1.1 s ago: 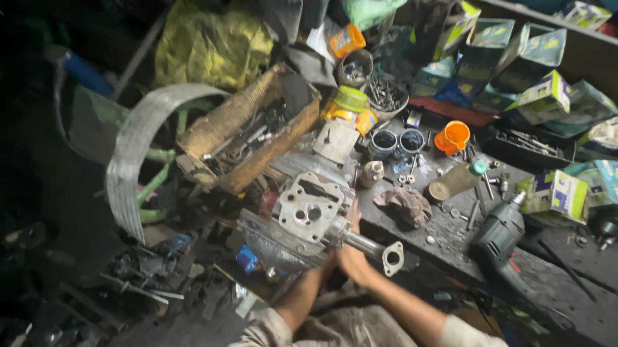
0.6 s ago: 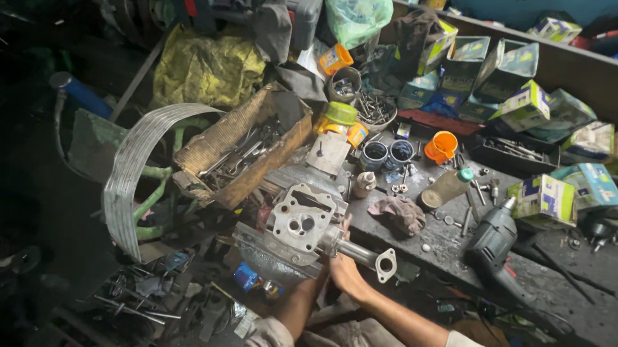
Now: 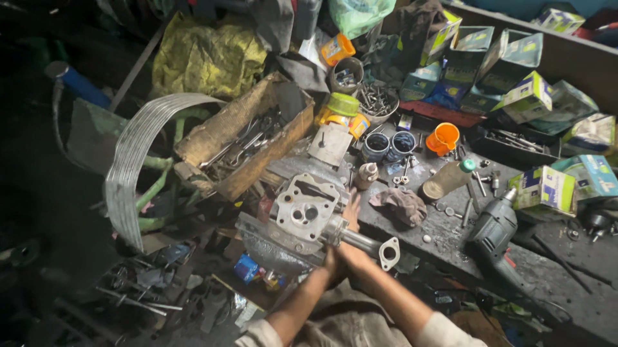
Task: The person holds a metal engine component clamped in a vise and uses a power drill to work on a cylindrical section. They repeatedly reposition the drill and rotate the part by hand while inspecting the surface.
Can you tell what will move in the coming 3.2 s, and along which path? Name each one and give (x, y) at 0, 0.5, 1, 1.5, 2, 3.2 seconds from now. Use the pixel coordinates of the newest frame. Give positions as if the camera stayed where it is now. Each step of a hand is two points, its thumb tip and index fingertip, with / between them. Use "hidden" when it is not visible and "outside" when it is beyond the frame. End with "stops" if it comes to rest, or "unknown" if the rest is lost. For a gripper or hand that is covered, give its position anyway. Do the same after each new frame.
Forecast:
dirty pinkish rag: (399, 204) (399, 204) (399, 204) (399, 204) (399, 204) (418, 208)
metal engine valve: (297, 215) (297, 215) (297, 215) hidden hidden (284, 227)
left hand: (323, 230)/(339, 226) (313, 270)/(326, 266) (320, 307)/(329, 311) (301, 247)/(307, 231) (308, 230)/(315, 206) (272, 236)/(289, 224)
right hand: (331, 208)/(346, 187) (338, 252)/(341, 259) (403, 282)/(396, 275) (385, 231)/(350, 224) (358, 225)/(331, 220) (453, 193)/(451, 193)

